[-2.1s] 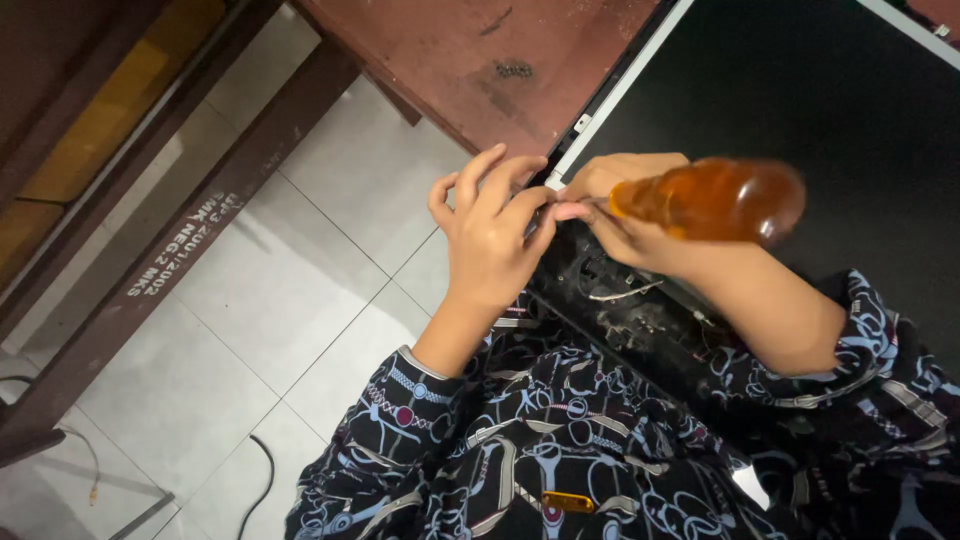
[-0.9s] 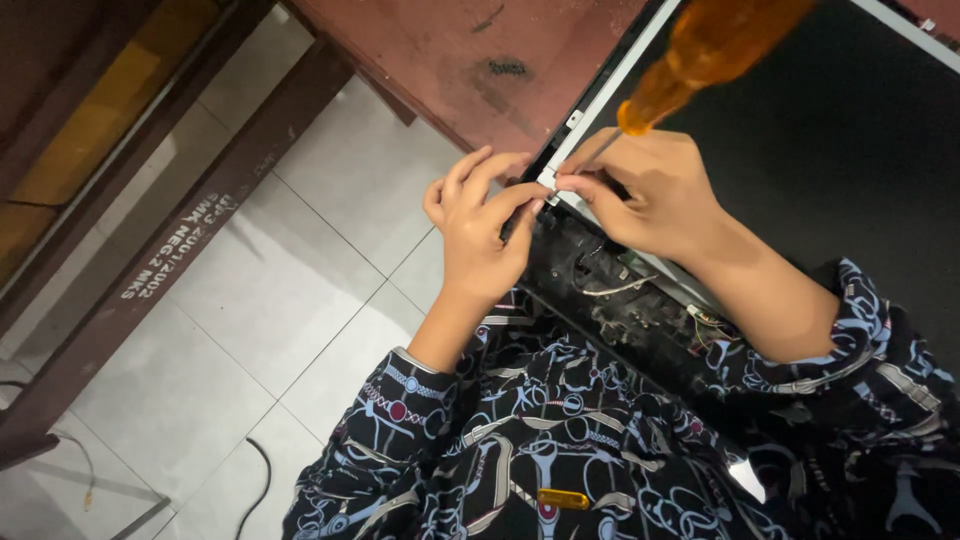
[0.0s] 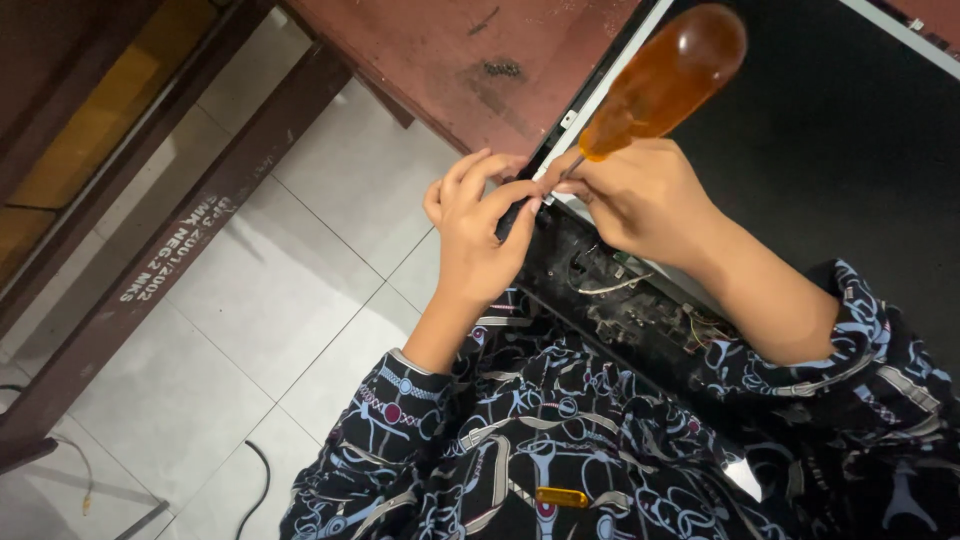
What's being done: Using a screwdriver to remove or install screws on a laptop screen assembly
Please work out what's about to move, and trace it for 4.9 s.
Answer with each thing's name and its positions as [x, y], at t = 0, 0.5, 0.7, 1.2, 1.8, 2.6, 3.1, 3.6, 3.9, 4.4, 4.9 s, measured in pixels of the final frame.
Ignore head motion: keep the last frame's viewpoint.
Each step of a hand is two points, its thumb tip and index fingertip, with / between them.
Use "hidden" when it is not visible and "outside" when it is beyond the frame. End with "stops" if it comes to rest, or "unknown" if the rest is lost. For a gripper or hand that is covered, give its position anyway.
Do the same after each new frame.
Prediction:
screwdriver with translucent orange handle: [645, 102] [651, 112] [681, 98] [671, 199] [643, 167] [703, 114] [684, 142] [692, 268] [676, 282] [664, 165] [685, 61]
right hand: [551, 178]/[551, 179] [550, 181]/[548, 179] [553, 182]/[553, 188] [586, 182]/[568, 213] [562, 201]/[570, 207] [564, 182]/[550, 189] [559, 193]/[555, 192] [578, 224]/[551, 231] [594, 222]/[563, 233] [554, 188]/[566, 205] [546, 176]/[557, 182]

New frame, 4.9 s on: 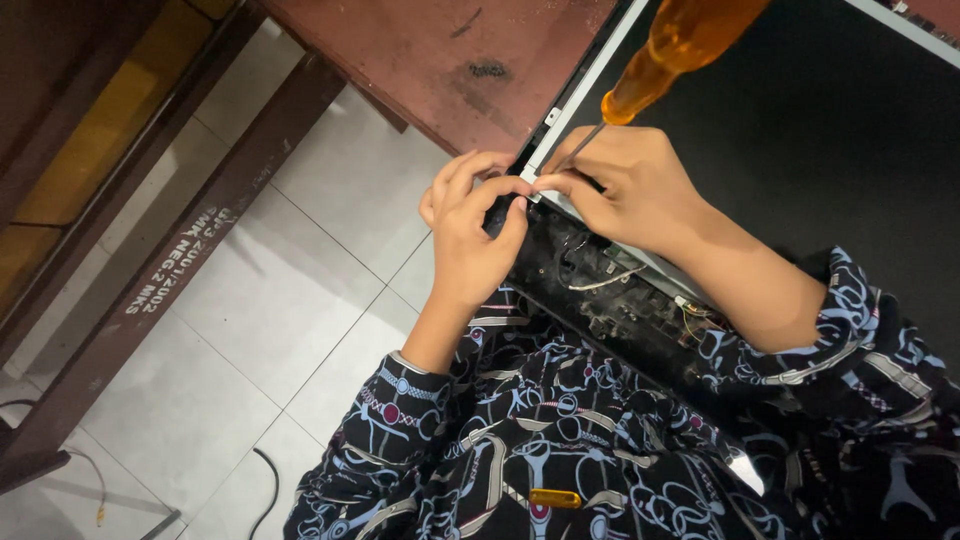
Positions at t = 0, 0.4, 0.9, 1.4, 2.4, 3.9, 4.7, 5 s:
screwdriver with translucent orange handle: [665, 57] [657, 176] [648, 80] [634, 72] [635, 74] [662, 146] [671, 142] [732, 114]
right hand: [532, 177]/[544, 183] [563, 194]/[542, 212] [544, 185]/[532, 183] [543, 185]/[538, 185] [550, 189]/[535, 184] [571, 187]/[539, 202] [583, 180]/[545, 202] [574, 170]/[545, 193]

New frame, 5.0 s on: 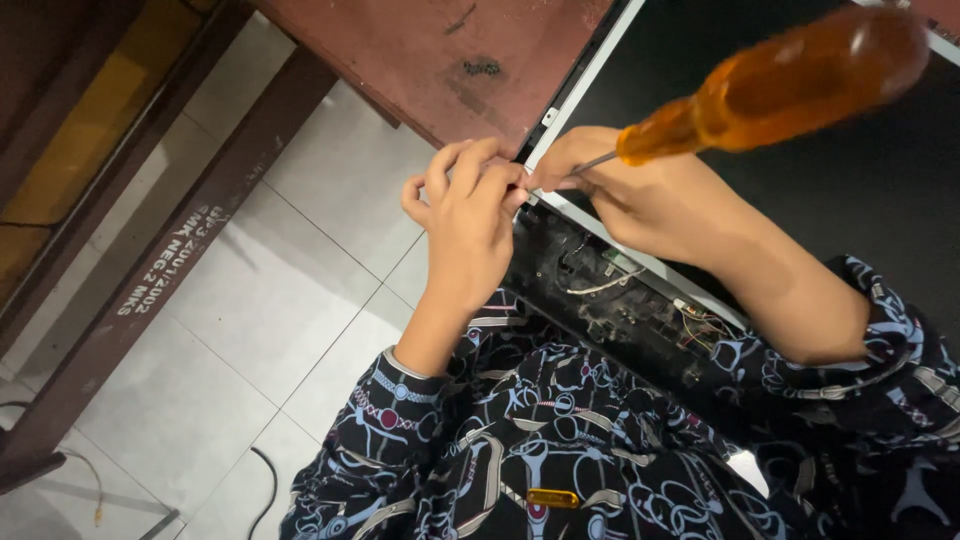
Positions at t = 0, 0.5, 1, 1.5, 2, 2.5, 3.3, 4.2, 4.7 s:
screwdriver with translucent orange handle: [735, 108] [676, 74] [601, 205] [615, 140] [660, 71] [643, 76] [626, 77] [582, 66] [557, 70]
right hand: [571, 167]/[542, 190] [561, 167]/[544, 180] [555, 208]/[542, 216] [555, 177]/[539, 186] [539, 184]/[541, 177] [536, 189]/[542, 187] [548, 178]/[538, 184] [534, 168]/[522, 168] [537, 172]/[516, 165]

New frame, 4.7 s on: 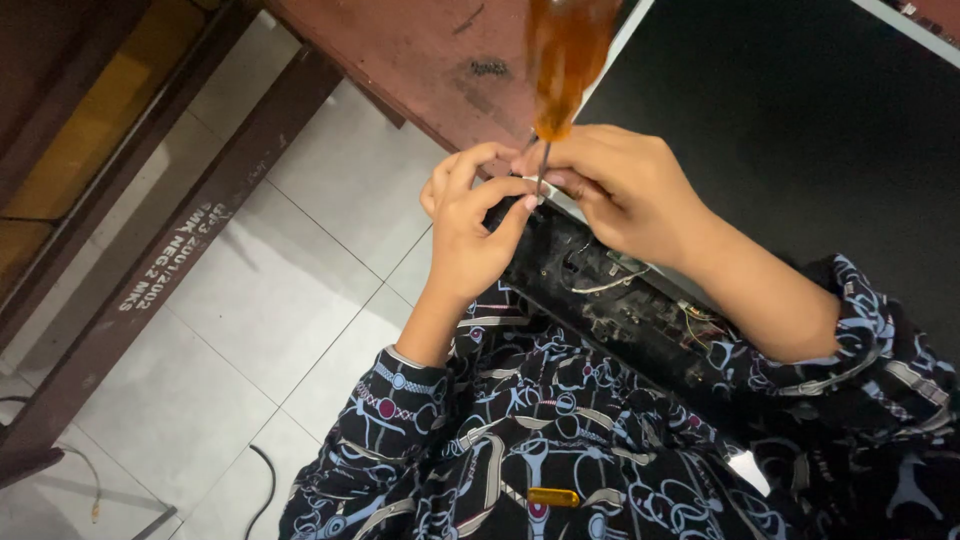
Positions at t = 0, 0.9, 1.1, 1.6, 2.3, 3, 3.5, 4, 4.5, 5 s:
screwdriver with translucent orange handle: [564, 72] [631, 143] [660, 66] [659, 95] [650, 58] [637, 76] [664, 74] [635, 60] [677, 57] [666, 133]
right hand: [543, 172]/[522, 165] [535, 199]/[555, 191] [539, 192]/[545, 189] [534, 193]/[548, 189] [538, 174]/[513, 174] [534, 188]/[536, 192] [534, 190]/[533, 192] [534, 179]/[565, 198] [541, 169]/[559, 190] [529, 199]/[533, 203]

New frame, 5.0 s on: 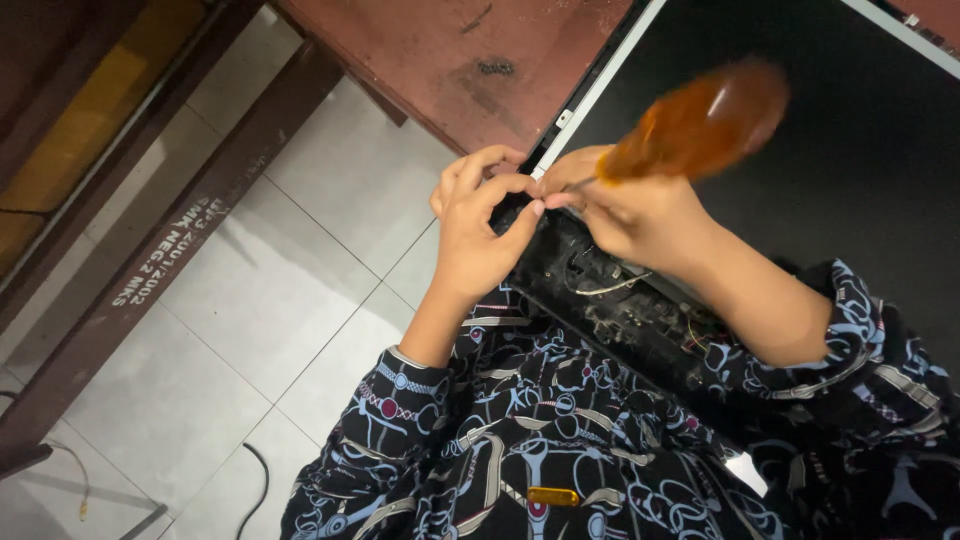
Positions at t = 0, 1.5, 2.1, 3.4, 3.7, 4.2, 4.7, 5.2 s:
screwdriver with translucent orange handle: [678, 133] [667, 85] [679, 134] [623, 97] [688, 98] [578, 364] [524, 439] [544, 264]
left hand: [543, 205]/[540, 194] [524, 198]/[539, 192] [542, 200]/[536, 195] [538, 198]/[539, 190] [539, 200]/[537, 192] [535, 204]/[529, 195] [545, 220]/[528, 209] [540, 215]/[527, 221]
right hand: [538, 197]/[542, 201] [561, 174]/[546, 190] [577, 173]/[555, 201] [553, 192]/[558, 196] [545, 190]/[560, 192] [543, 199]/[529, 196] [541, 264]/[535, 242] [550, 249]/[547, 218]

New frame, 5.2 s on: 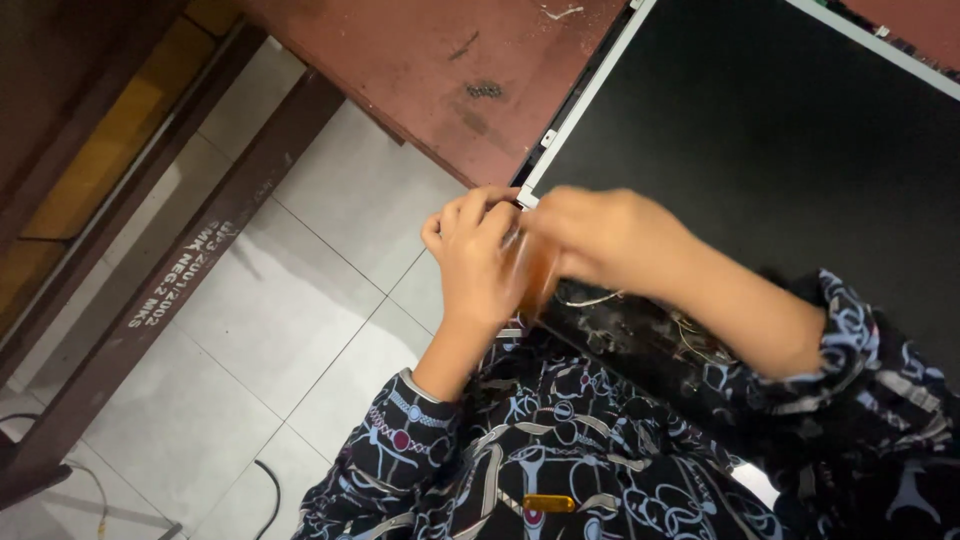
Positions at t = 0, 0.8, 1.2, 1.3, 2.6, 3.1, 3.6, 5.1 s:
screwdriver with translucent orange handle: [533, 273] [725, 234] [622, 358] [647, 334] [736, 343] [714, 292] [701, 285] [702, 334]
left hand: [529, 226]/[517, 232] [495, 218]/[500, 187] [507, 198]/[514, 162] [513, 197]/[522, 159] [573, 232]/[573, 222] [568, 218]/[579, 221] [564, 219]/[579, 227] [504, 198]/[517, 198]
right hand: [537, 259]/[535, 229] [566, 228]/[553, 219] [583, 251]/[572, 238] [595, 228]/[581, 220] [645, 267]/[632, 260] [667, 271]/[668, 268] [669, 273]/[670, 270] [621, 270]/[583, 244]

